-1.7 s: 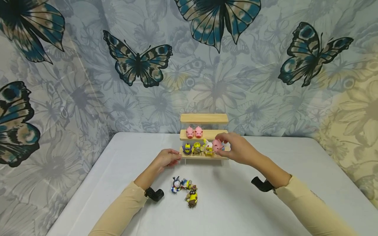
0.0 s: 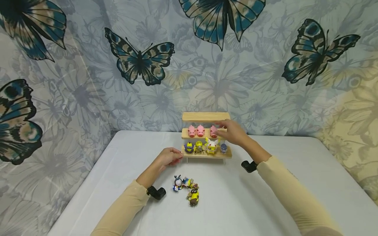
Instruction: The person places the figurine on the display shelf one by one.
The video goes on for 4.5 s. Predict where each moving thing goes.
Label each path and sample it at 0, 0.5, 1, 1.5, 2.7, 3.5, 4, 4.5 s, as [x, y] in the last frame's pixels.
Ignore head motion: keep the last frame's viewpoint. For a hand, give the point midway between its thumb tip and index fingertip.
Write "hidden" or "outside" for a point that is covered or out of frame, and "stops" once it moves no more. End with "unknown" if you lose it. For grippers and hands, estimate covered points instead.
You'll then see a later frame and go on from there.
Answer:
yellow minion figurine with brown hat: [189, 183] [189, 183] [189, 183] [189, 183] [189, 184] [192, 181] [193, 179] [197, 171]
right hand: [219, 129] [220, 139] [206, 164] [201, 179] [201, 187] [199, 178] [198, 176] [203, 167]

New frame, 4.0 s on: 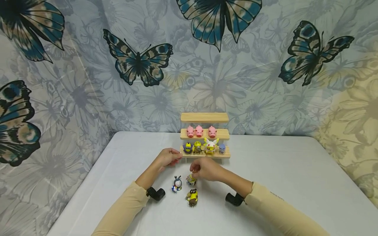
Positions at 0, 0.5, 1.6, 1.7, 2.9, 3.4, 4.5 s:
yellow minion figurine with brown hat: [192, 179] [196, 171] [206, 136] [204, 132] [193, 115] stops
right hand: [197, 176] [201, 167] [209, 133] [208, 130] [196, 110] [195, 110] [198, 108]

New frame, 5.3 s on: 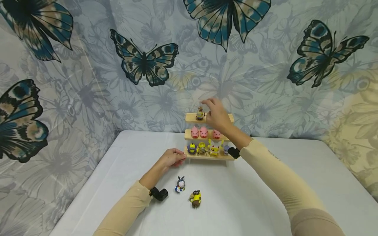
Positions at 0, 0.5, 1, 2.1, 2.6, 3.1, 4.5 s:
yellow minion figurine with dark goggles: [196, 199] [196, 199] [196, 199] [196, 199] [196, 198] [195, 205] [202, 177]
right hand: [212, 107] [216, 125] [211, 155] [201, 187] [198, 199] [195, 204] [205, 177]

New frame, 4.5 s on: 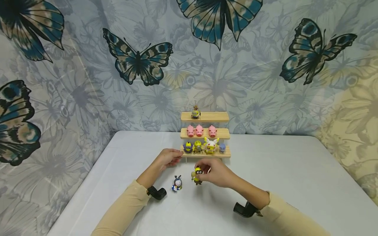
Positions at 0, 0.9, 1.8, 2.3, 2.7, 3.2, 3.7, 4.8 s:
yellow minion figurine with dark goggles: [198, 175] [208, 152] [212, 129] [217, 121] [217, 115] [213, 112] stops
right hand: [201, 175] [213, 152] [217, 128] [221, 120] [222, 113] [217, 110] stops

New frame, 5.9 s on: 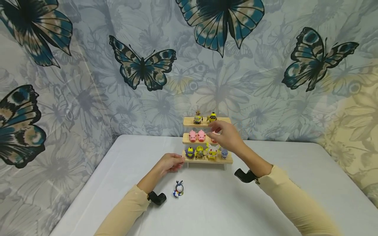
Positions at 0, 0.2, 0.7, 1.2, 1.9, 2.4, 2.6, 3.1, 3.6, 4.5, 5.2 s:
blue and white cat figurine: [179, 189] [179, 189] [179, 189] [179, 189] [178, 188] [179, 189] [179, 190] [179, 192] [180, 192] [193, 164] [201, 150]
right hand: [213, 132] [206, 145] [194, 162] [184, 178] [182, 186] [183, 188] [184, 190] [185, 193] [186, 194] [197, 166] [206, 151]

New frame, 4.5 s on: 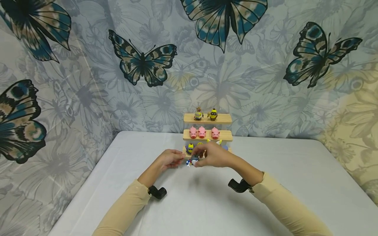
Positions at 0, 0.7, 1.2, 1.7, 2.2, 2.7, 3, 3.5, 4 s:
blue and white cat figurine: [193, 161] [201, 147] [208, 139] [216, 132] [222, 121] [225, 114] stops
right hand: [198, 162] [207, 147] [213, 140] [220, 130] [226, 122] [229, 115] stops

